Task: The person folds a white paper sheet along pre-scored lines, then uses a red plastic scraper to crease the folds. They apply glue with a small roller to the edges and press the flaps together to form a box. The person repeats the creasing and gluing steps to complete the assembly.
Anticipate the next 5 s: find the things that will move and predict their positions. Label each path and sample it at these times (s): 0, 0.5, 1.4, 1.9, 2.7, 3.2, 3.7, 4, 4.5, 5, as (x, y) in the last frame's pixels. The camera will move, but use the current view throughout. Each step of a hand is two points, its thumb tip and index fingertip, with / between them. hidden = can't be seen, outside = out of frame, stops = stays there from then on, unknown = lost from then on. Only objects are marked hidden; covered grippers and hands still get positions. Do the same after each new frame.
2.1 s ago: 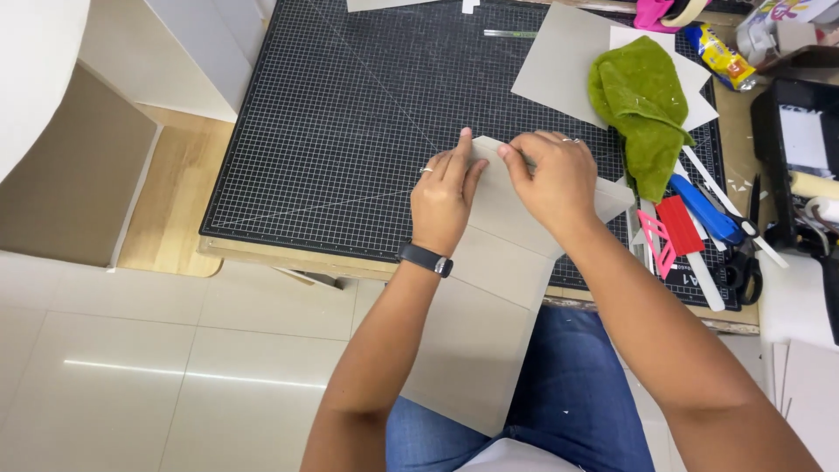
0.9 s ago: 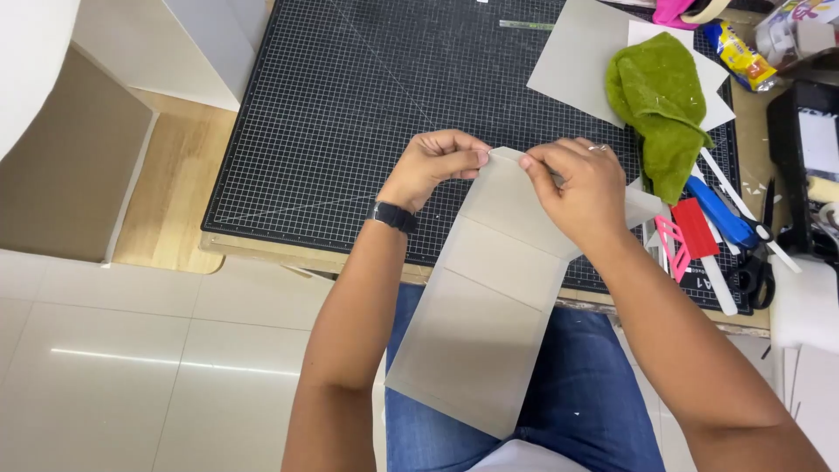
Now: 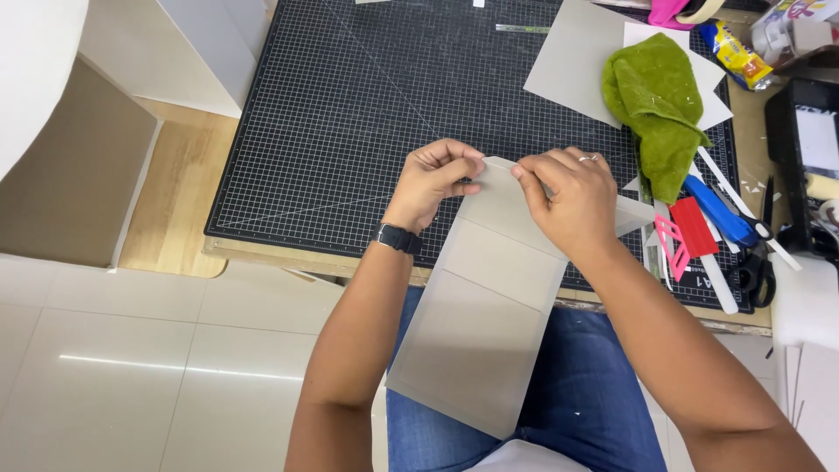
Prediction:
scored grey-white cardboard sheet: (496, 285) (495, 285) (514, 287) (549, 265) (608, 230) (592, 232) (609, 242) (611, 249) (615, 251) (582, 244)
small white roller with yellow handle: (832, 212) (832, 212) (832, 212) outside outside outside outside outside outside (779, 242)
left hand: (479, 166)/(484, 154) (482, 163)/(483, 154) (533, 154)/(505, 130) (562, 169)/(535, 146) (643, 182)/(638, 145) (619, 183)/(611, 141) (634, 186)/(632, 150) (640, 192)/(638, 159) (694, 185)/(666, 157) (676, 198)/(649, 158)
right hand: (522, 165)/(519, 171) (516, 167)/(515, 171) (556, 203)/(591, 136) outside outside outside outside outside outside (837, 282)/outside

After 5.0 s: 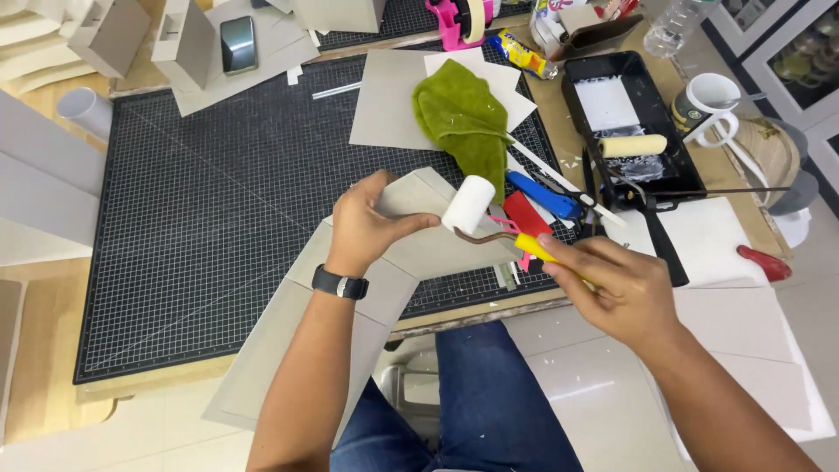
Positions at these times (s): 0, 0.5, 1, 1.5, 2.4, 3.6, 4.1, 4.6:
scored grey-white cardboard sheet: (367, 291) (352, 302) (347, 308) (335, 312) (334, 313) (339, 311) (343, 314) (340, 319)
small white roller with yellow handle: (514, 239) (512, 266) (516, 286) (531, 296) (550, 281) (512, 302) (493, 301) (513, 315)
left hand: (433, 224)/(401, 196) (412, 232)/(375, 209) (408, 236)/(367, 214) (390, 244)/(343, 229) (388, 243)/(339, 230) (398, 244)/(355, 221) (411, 252)/(372, 227) (414, 264)/(376, 234)
right hand: (554, 263)/(542, 244) (560, 278)/(546, 262) (557, 294)/(544, 278) (568, 311)/(563, 284) (586, 295)/(587, 276) (545, 305)/(536, 292) (529, 301)/(520, 286) (549, 315)/(540, 299)

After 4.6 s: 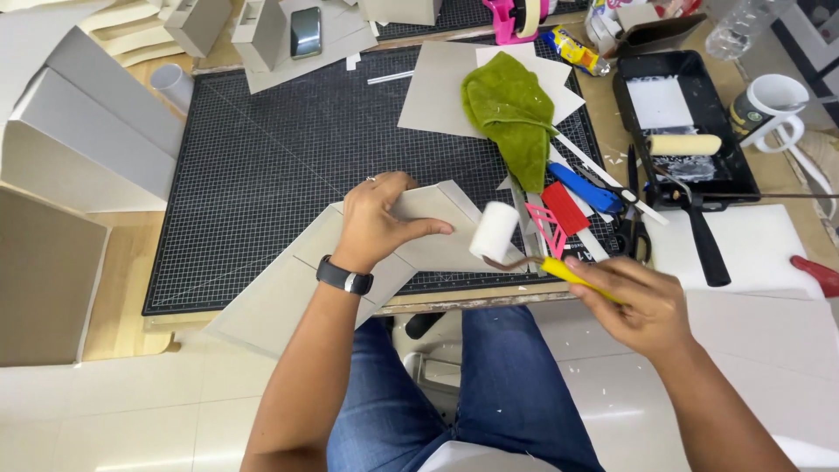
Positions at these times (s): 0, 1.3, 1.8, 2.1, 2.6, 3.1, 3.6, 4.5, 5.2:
scored grey-white cardboard sheet: (375, 273) (331, 256) (331, 254) (337, 251) (342, 242) (373, 257) (384, 243) (397, 222) (376, 194)
small white roller with yellow handle: (537, 261) (534, 219) (545, 230) (550, 234) (546, 243) (567, 273) (710, 188) stops
left hand: (448, 229)/(415, 197) (462, 246)/(434, 210) (458, 244)/(429, 209) (462, 244)/(428, 205) (468, 232)/(437, 197) (446, 229)/(413, 188) (444, 204)/(422, 152) (417, 262)/(422, 257) (356, 187)/(353, 200)
right hand: (574, 282)/(566, 264) (567, 252)/(567, 232) (576, 264)/(576, 242) (579, 272)/(590, 245) (578, 273)/(575, 254) (601, 304)/(601, 274) (722, 202)/(735, 187) (445, 280)/(461, 228) (421, 136)/(428, 149)

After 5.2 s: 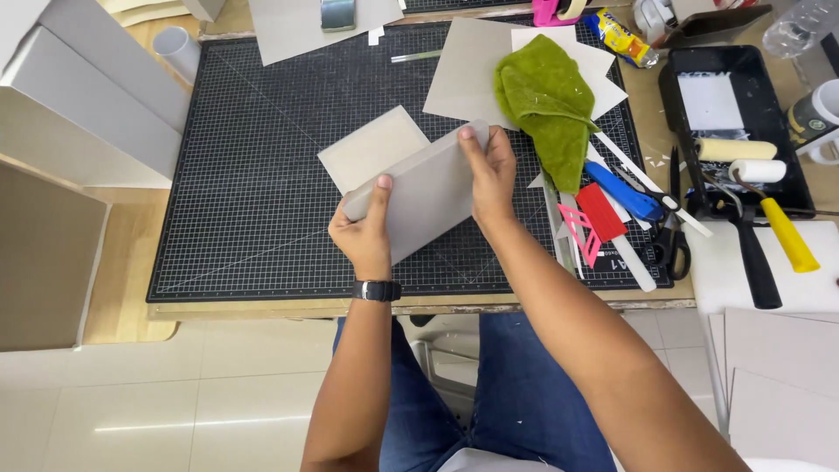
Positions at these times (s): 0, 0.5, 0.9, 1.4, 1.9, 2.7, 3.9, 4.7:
scored grey-white cardboard sheet: (409, 187) (414, 187) (422, 191) (410, 199) (404, 200) (388, 196) (397, 226) (396, 215)
red plastic scraper: (600, 212) (600, 212) (600, 212) (603, 201) (470, 188) (396, 222) (588, 211) (606, 221)
left hand: (389, 180)/(383, 193) (409, 217)/(403, 229) (410, 224)/(410, 238) (411, 232)/(410, 244) (412, 235)/(413, 246) (428, 239)/(422, 231) (389, 254)/(347, 215) (468, 235)/(459, 233)
right hand: (465, 128)/(468, 141) (486, 178)/(483, 166) (490, 163)/(491, 177) (603, 212)/(618, 205) (486, 212)/(477, 183) (409, 237)/(406, 203) (568, 214)/(590, 188) (484, 237)/(514, 195)

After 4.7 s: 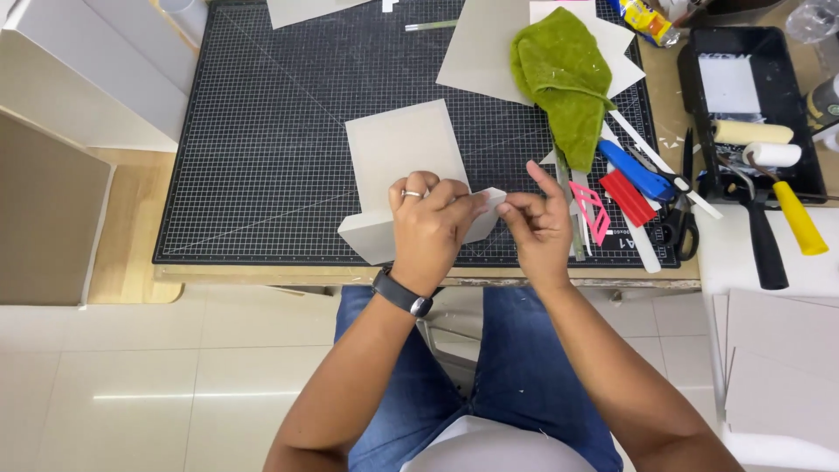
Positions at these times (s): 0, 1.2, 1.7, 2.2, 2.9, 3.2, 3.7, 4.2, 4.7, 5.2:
scored grey-white cardboard sheet: (417, 181) (413, 195) (403, 198) (392, 206) (396, 201) (402, 198) (407, 191) (421, 192) (335, 232) (352, 224)
red plastic scraper: (627, 198) (627, 198) (627, 198) (627, 198) (627, 198) (627, 198) (627, 198) (627, 198) (619, 190) (637, 183)
left hand: (490, 202)/(482, 199) (452, 213)/(443, 208) (420, 220)/(408, 215) (387, 229)/(380, 221) (362, 218)/(363, 220) (361, 219)/(364, 217) (356, 219)/(352, 213) (405, 244)/(390, 224) (405, 271)/(406, 224) (464, 209)/(459, 160)
right hand: (503, 208)/(536, 166) (498, 200)/(493, 195) (466, 201)/(463, 203) (431, 209)/(436, 209) (449, 196)/(455, 191) (484, 184)/(487, 180) (485, 185)/(489, 178) (492, 190)/(491, 169) (618, 202)/(637, 187) (636, 194)/(650, 184)

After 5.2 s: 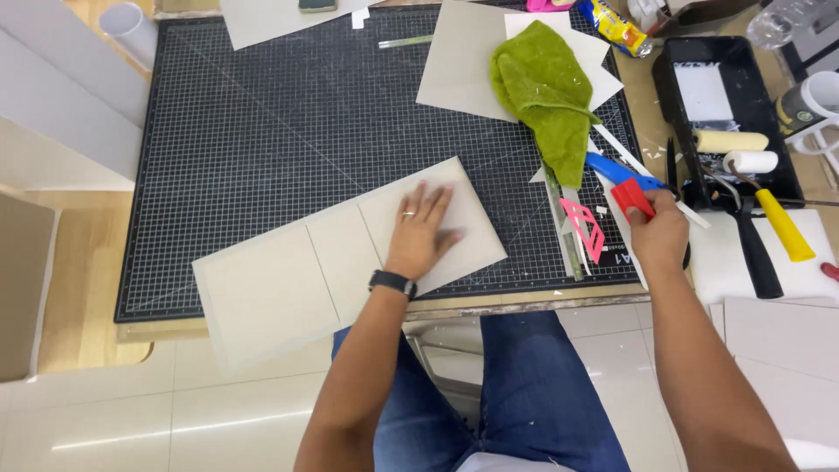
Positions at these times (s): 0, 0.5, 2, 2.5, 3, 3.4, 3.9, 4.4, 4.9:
red plastic scraper: (632, 199) (470, 152) (478, 199) (465, 229) (502, 213) (480, 236) (499, 258) (461, 160) (464, 186)
left hand: (462, 238)/(452, 187) (454, 217)/(440, 194) (447, 215)/(435, 198) (447, 216)/(437, 199) (447, 219)/(437, 201) (445, 219)/(438, 200) (446, 230)/(441, 210) stops
right hand: (631, 209)/(643, 198) (475, 169)/(477, 159) (485, 223)/(484, 211) (476, 241)/(467, 227) (518, 233)/(514, 218) (497, 267)/(493, 247) (511, 260)/(499, 245) (471, 167)/(466, 154) (474, 190)/(471, 183)

